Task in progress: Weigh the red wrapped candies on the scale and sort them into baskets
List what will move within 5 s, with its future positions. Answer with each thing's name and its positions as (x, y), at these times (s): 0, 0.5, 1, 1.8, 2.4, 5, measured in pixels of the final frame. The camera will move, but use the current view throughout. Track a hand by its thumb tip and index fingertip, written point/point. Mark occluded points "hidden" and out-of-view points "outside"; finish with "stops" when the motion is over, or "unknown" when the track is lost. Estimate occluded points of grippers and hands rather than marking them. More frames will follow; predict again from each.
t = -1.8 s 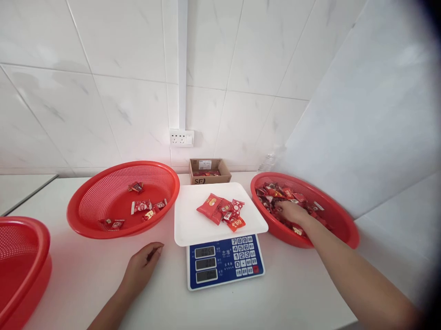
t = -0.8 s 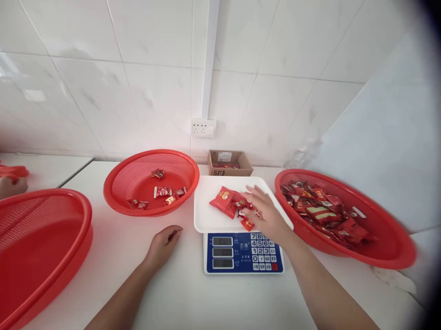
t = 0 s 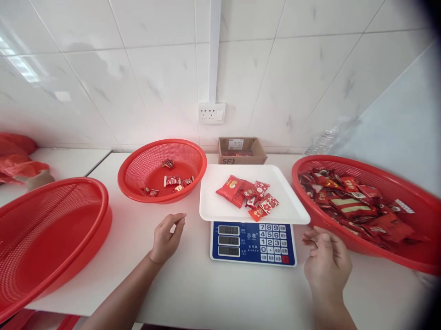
left hand: (182, 220)/(186, 217) (244, 207)/(256, 206) (256, 205)/(261, 204) (263, 197)/(260, 195) (265, 197)/(275, 189) unknown
right hand: (322, 234)/(315, 230) (323, 238)/(313, 233) (324, 239)/(311, 235) (319, 237)/(308, 234) (319, 237)/(310, 234) (302, 222)/(299, 211)

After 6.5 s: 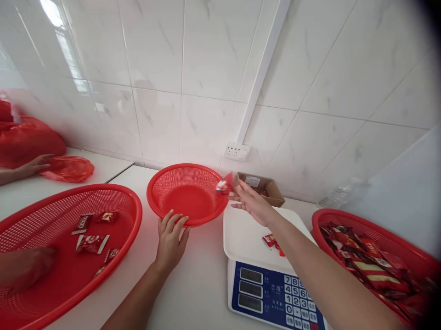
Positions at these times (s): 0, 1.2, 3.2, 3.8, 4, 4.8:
large red packet with gold emblem: (225, 185) (191, 191) stops
bunch of small red candies: (274, 243) (251, 190) (184, 215) stops
dark red candy with white lettering: hidden hidden hidden (280, 225) (245, 228) (249, 226)
small red candy with white label: hidden hidden hidden (295, 219) (284, 217) (268, 226)
left hand: (186, 227)/(188, 218) (187, 228)/(189, 219) (211, 248)/(217, 242) stops
right hand: (237, 185)/(235, 180) (243, 190)/(244, 192) unknown

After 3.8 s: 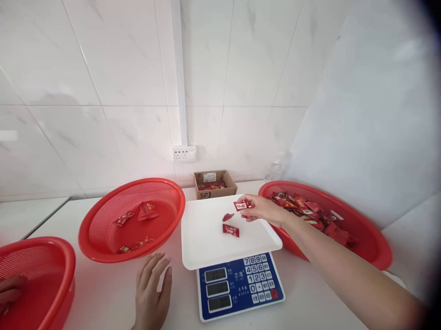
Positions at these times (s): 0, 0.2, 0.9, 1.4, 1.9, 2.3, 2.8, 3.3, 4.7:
dark red candy with white lettering: (228, 217) (199, 233) (198, 232) (207, 239) stops
small red candy with white label: (243, 205) (234, 206) (224, 220) (225, 223) (225, 223) (225, 223) (225, 223) hidden (230, 214)
large plain red packet: hidden hidden hidden hidden (319, 222) (321, 221) (249, 228) (226, 241) (229, 243)
right hand: (238, 212)/(238, 204) (230, 212)/(228, 206) (209, 239)/(197, 241) (287, 203)/(281, 199) (311, 228)/(307, 215) (320, 212)/(317, 207) (251, 213)/(245, 210) (221, 225)/(213, 224) (241, 219)/(231, 221)

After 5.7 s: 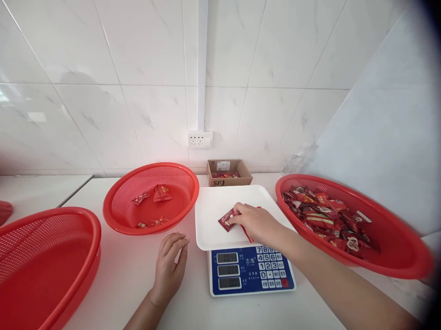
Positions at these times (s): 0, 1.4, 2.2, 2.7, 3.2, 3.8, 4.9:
large plain red packet: (248, 233) (242, 222) (245, 218) (257, 224) stops

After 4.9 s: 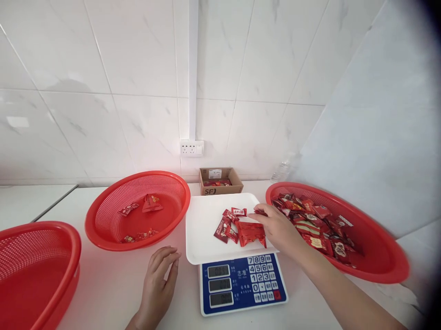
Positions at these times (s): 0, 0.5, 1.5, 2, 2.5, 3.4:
shiny red and gold candy: hidden hidden (297, 264) (309, 284) (321, 304) outside
left hand: (175, 262)/(181, 257) (174, 262)/(181, 258) (178, 265)/(183, 257) (262, 245)/(247, 212) (265, 248)/(254, 222) outside
right hand: (267, 221)/(245, 216) (261, 214)/(242, 212) (302, 256)/(296, 243) unknown

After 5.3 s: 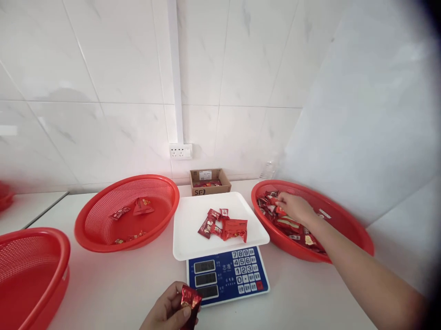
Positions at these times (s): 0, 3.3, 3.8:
small red plastic basket: (127, 213) outside (117, 209)
shiny red and gold candy: (190, 301) (221, 225) (221, 225)
left hand: (191, 303)/(192, 301) (26, 276)/(64, 232) (78, 240)/(85, 228)

